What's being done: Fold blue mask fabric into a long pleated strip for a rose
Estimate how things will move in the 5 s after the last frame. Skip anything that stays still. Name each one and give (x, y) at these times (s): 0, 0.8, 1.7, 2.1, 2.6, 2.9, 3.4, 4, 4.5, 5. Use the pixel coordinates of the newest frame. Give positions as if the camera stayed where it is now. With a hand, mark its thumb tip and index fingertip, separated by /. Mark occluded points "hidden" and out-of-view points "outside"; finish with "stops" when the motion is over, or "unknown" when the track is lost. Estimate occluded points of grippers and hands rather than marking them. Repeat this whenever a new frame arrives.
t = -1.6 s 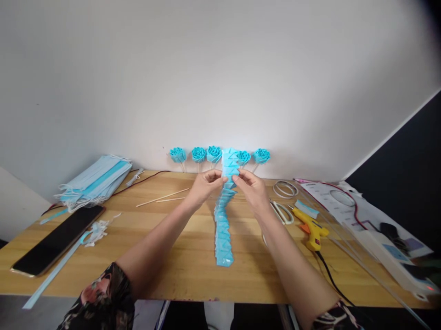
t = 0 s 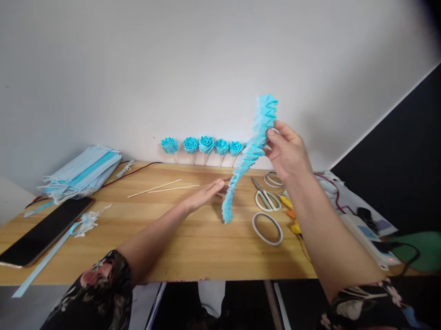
long pleated blue fabric strip: (250, 156) (222, 192) (220, 195) (220, 196) (221, 199) (222, 201) (228, 205) (228, 205) (227, 203) (230, 211)
left hand: (226, 181)/(232, 179) (212, 216)/(218, 221) (207, 202)/(211, 213) (207, 202)/(211, 212) (207, 202)/(211, 213) (207, 203)/(210, 213) (206, 204)/(203, 215) (202, 198)/(200, 205) (201, 199)/(200, 204) (206, 181)/(205, 187)
right hand: (266, 130)/(265, 123) (226, 161)/(224, 155) (220, 164)/(219, 161) (221, 168)/(219, 164) (220, 170)/(218, 168) (221, 169)/(218, 165) (211, 187)/(198, 179) (245, 253)/(241, 251) (233, 244)/(233, 241) (250, 260)/(246, 261)

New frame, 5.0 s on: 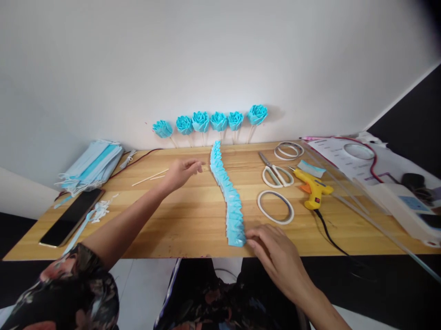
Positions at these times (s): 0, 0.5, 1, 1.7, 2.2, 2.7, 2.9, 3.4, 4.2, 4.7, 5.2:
long pleated blue fabric strip: (229, 191) (229, 189) (232, 188) (236, 185) (228, 184) (228, 184) (228, 184) (228, 184) (228, 181) stops
left hand: (201, 163)/(203, 169) (205, 166)/(209, 169) (206, 170)/(211, 173) (200, 164)/(205, 167) (198, 164)/(202, 166) (196, 164)/(199, 166) (199, 164)/(202, 166) (209, 160)/(214, 160) (210, 163)/(211, 167) stops
right hand: (251, 239)/(247, 240) (242, 167)/(237, 165) (219, 149)/(220, 146) (222, 143)/(218, 142) (261, 182)/(255, 179) (260, 207)/(252, 202) (246, 177)/(239, 175) (223, 161)/(223, 164) (223, 162)/(226, 167) stops

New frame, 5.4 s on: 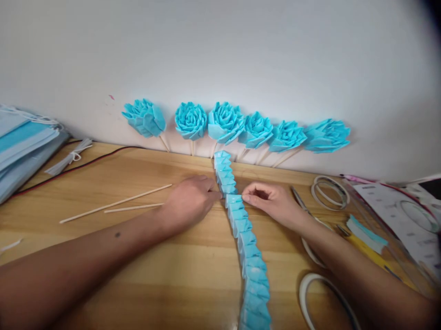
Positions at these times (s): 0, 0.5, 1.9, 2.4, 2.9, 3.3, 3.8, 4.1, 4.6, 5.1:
long pleated blue fabric strip: (245, 235) (245, 236) (243, 243) (243, 243) (243, 243) (243, 243) (239, 230) (243, 235) (256, 283) (256, 267)
left hand: (217, 194)/(216, 199) (217, 194)/(214, 200) (218, 197)/(217, 195) (206, 176)/(213, 171) (206, 178)/(204, 185) (206, 203)/(207, 207) (202, 202)/(205, 208) (200, 200)/(202, 208) (207, 200)/(208, 173) (196, 201)/(200, 188)
right hand: (242, 196)/(243, 201) (242, 197)/(242, 201) (288, 196)/(259, 186) outside/(387, 321) (322, 296)/(289, 272) (256, 183)/(244, 179) (230, 157)/(225, 161) (226, 164)/(222, 165) (234, 202)/(228, 194) (374, 205)/(337, 176)

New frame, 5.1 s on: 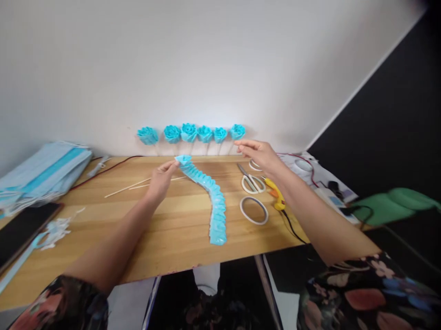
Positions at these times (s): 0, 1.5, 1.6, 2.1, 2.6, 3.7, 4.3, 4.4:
thin white tape roll: (254, 211) (216, 195) (214, 191) (208, 181) (210, 184) (200, 170) (193, 167) (194, 168)
white-handled scissors: (250, 181) (250, 181) (250, 181) (250, 181) (250, 181) (250, 181) (246, 189) (243, 198)
left hand: (182, 162)/(184, 162) (204, 181)/(212, 189) (205, 186)/(209, 195) (199, 180)/(206, 183) (203, 183)/(208, 188) (189, 166)/(190, 181) (178, 161)/(191, 179) (178, 162)/(193, 179)
right hand: (238, 148)/(234, 144) (222, 184)/(222, 190) (219, 179)/(219, 184) (221, 171)/(216, 178) (218, 178)/(211, 177) (242, 173)/(238, 171) (238, 191)/(234, 180) (236, 198)/(228, 184)

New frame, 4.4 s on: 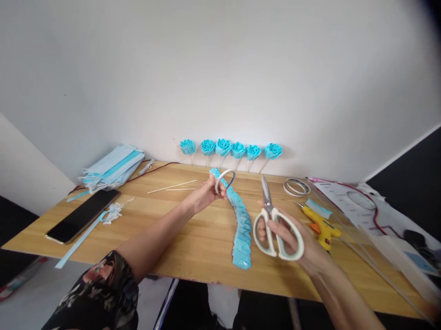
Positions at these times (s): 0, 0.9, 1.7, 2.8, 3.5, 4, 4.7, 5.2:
thin white tape roll: (225, 182) (233, 190) (238, 192) (241, 191) (239, 191) (233, 183) (234, 186) (236, 189)
white-handled scissors: (273, 223) (241, 228) (266, 227) (252, 225) (234, 238) (256, 241) (248, 234) (250, 227)
left hand: (212, 174)/(222, 192) (220, 187)/(229, 200) (229, 192)/(230, 202) (231, 191)/(224, 198) (231, 191)/(225, 198) (228, 186)/(231, 192) (229, 187)/(223, 201) (230, 192)/(221, 203)
right hand: (266, 221)/(257, 204) (249, 223)/(223, 213) (283, 223)/(245, 217) (264, 220)/(234, 212) (240, 244)/(211, 227) (261, 238)/(236, 226) (250, 234)/(228, 225) (251, 227)/(230, 219)

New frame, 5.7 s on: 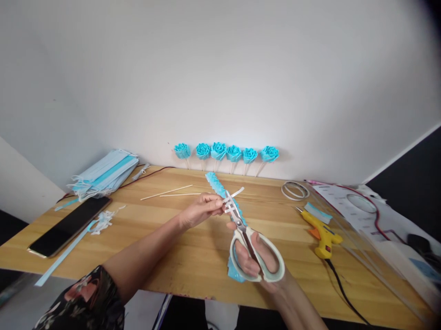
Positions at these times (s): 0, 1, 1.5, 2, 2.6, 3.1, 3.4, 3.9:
thin white tape roll: (234, 195) (271, 196) stops
white-handled scissors: (247, 239) (364, 310) (282, 241) (280, 245) stops
left hand: (224, 203)/(216, 215) (281, 203)/(276, 199) (220, 181)/(220, 179) (194, 185)/(199, 184) (194, 187)/(201, 186) (199, 185)/(205, 181) (233, 180)/(237, 172) (224, 178)/(228, 181)
right hand: (253, 231)/(228, 228) (385, 316)/(331, 304) (292, 235)/(284, 238) (221, 176)/(219, 180) (218, 173)/(216, 177) (227, 170)/(228, 173) (243, 173)/(246, 176) (284, 202)/(278, 199)

